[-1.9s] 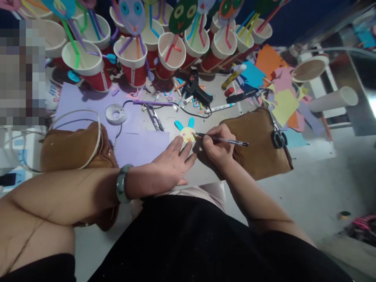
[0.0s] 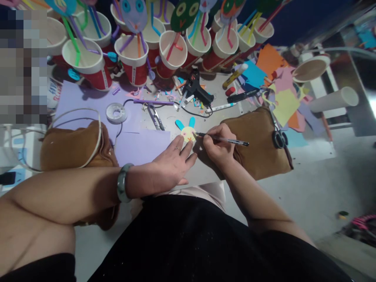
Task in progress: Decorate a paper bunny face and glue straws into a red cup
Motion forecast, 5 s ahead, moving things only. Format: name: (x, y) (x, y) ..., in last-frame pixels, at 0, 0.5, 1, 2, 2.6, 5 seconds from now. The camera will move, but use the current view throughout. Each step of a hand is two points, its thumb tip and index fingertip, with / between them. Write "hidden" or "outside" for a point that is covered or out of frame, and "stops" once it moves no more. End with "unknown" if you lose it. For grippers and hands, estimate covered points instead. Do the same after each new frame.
black ballpoint pen: (222, 139) (224, 139) (236, 138) (236, 129) hidden (217, 135)
left hand: (187, 181)/(194, 152) (187, 181)/(194, 153) (187, 180)/(194, 154) (190, 184)/(196, 158) (183, 187)/(179, 173) (217, 250)/(200, 220)
right hand: (205, 135)/(210, 137) (206, 135)/(211, 137) (219, 129)/(223, 132) (222, 120)/(219, 118) (224, 125)/(221, 111) (207, 106)/(202, 102)

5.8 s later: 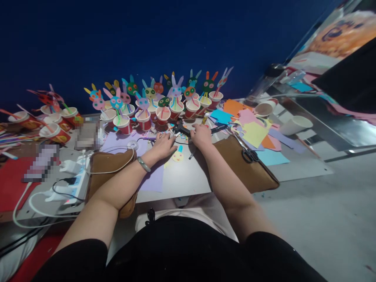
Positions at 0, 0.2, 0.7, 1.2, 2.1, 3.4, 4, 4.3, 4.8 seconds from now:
white straw: hidden hidden hidden hidden (180, 124) (173, 138) (169, 135) (151, 132) (153, 132)
left hand: (176, 146)/(176, 139) (175, 144)/(174, 144) (177, 143)/(173, 146) (176, 144)/(173, 147) (183, 140)/(178, 145) (171, 125)/(168, 131) (174, 130)/(173, 135) (154, 123)/(154, 121) (155, 124)/(157, 122)
right hand: (192, 129)/(192, 126) (191, 125)/(190, 123) (186, 120)/(187, 119) (186, 121)/(188, 118) (175, 132)/(180, 133) (173, 146)/(178, 150) (170, 145)/(179, 150) (174, 137)/(174, 139) (166, 130)/(166, 131)

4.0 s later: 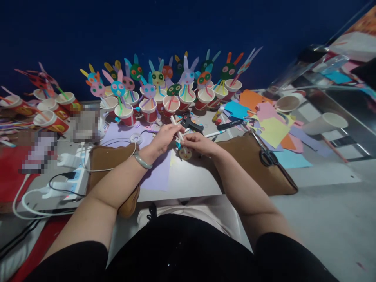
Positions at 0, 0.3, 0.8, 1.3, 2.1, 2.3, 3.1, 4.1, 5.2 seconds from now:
white straw: (177, 130) (157, 125) (159, 126) (173, 135) (183, 148) (183, 148) (181, 146) (181, 145) (181, 133)
orange straw: hidden hidden hidden (182, 135) (186, 146) (186, 146) (184, 143) (184, 143) (183, 134)
left hand: (183, 124)/(182, 130) (160, 116)/(161, 113) (161, 116)/(164, 114) (180, 125)/(184, 127) (190, 134)/(194, 138) (190, 134)/(193, 138) (189, 139)/(193, 138) (191, 138)/(192, 140) (189, 130)/(188, 136)
right hand: (179, 142)/(188, 147) (182, 132)/(182, 134) (172, 123)/(173, 125) (184, 115)/(191, 122) (183, 125)/(190, 127) (183, 125)/(188, 128) (184, 124)/(184, 127) (186, 127)/(189, 130) (261, 92)/(259, 89)

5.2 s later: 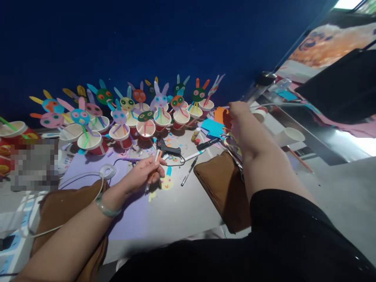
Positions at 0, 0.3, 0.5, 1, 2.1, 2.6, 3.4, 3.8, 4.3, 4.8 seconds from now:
white straw: (155, 163) (155, 162) (155, 162) (152, 164) (148, 160) (156, 163) (160, 170) (159, 175) (153, 168) (151, 159)
orange straw: (157, 164) (158, 162) (158, 161) (154, 165) (151, 158) (159, 160) (160, 158) (158, 173) (155, 163) (160, 149)
purple straw: hidden hidden hidden hidden (150, 168) (155, 174) (152, 151) (147, 153) (147, 153) (138, 155)
left hand: (163, 161)/(164, 164) (164, 161)/(165, 165) (163, 160)/(165, 165) (161, 159)/(162, 161) (155, 152)/(162, 152) (160, 156)/(168, 153) (159, 157)/(159, 151) (159, 156)/(159, 161) (161, 156)/(160, 162) (154, 152)/(155, 156)
right hand: (230, 110)/(229, 107) (229, 111)/(228, 110) (228, 111)/(227, 113) (236, 99)/(235, 100) (150, 172)/(154, 175) (153, 172)/(157, 177) (157, 169)/(155, 172) (158, 163)/(152, 176) (154, 179)/(157, 181) (159, 163)/(164, 165)

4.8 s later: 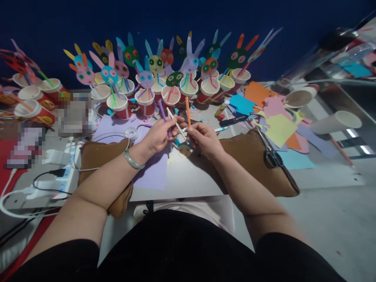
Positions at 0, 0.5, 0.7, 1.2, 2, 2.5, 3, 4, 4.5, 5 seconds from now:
white straw: (177, 125) (183, 130) (184, 129) (177, 135) (182, 132) (176, 125) (178, 134) (183, 148) (182, 142) (182, 141)
orange straw: (188, 114) (199, 109) (196, 112) (180, 127) (192, 117) (185, 122) (187, 132) (187, 144) (185, 140) (185, 140)
purple straw: (165, 118) (164, 121) (163, 120) (163, 121) (166, 124) (175, 126) (180, 133) (182, 144) (180, 140) (180, 140)
left hand: (180, 117)/(181, 121) (175, 113)/(179, 114) (174, 113)/(180, 112) (172, 114)/(179, 110) (177, 118)/(181, 124) (189, 127)/(193, 132) (194, 132)/(191, 141) (198, 141)/(191, 144) (191, 137)/(190, 137) (192, 139)/(190, 137)
right hand: (187, 127)/(188, 133) (193, 123)/(193, 131) (188, 127)/(190, 134) (179, 139)/(188, 140) (183, 132)/(191, 135) (179, 138)/(183, 144) (213, 116)/(203, 103) (187, 126)/(183, 119) unknown

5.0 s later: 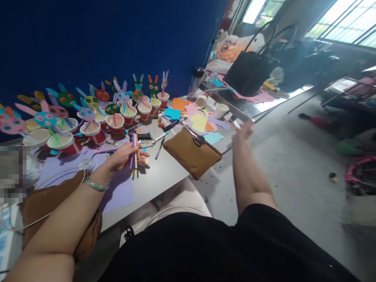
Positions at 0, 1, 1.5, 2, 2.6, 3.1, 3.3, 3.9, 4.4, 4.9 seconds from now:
white straw: (135, 151) (134, 149) (134, 153) (138, 155) (137, 155) (136, 152) (136, 152) (137, 152) (146, 157) (145, 167)
orange straw: (137, 150) (136, 146) (136, 150) (140, 155) (139, 153) (137, 152) (138, 151) (138, 150) (147, 157) (146, 166)
purple straw: (133, 151) (132, 148) (133, 151) (136, 154) (135, 154) (134, 151) (134, 151) (134, 151) (144, 158) (142, 167)
left hand: (142, 147)/(140, 147) (139, 142)/(139, 145) (137, 144)/(143, 145) (141, 146)/(146, 148) (140, 143)/(142, 148) (139, 142)/(141, 146) (139, 143)/(141, 147) (140, 143)/(142, 147) (150, 152)/(151, 157) (150, 163)/(151, 171)
right hand: (233, 94)/(218, 96) (132, 135)/(127, 131) (130, 138)/(131, 136) (130, 139)/(132, 137) (130, 139)/(132, 137) (131, 137)/(132, 138) (131, 137)/(132, 138) (130, 136)/(132, 138) (133, 132)/(139, 138) (132, 132)/(140, 138)

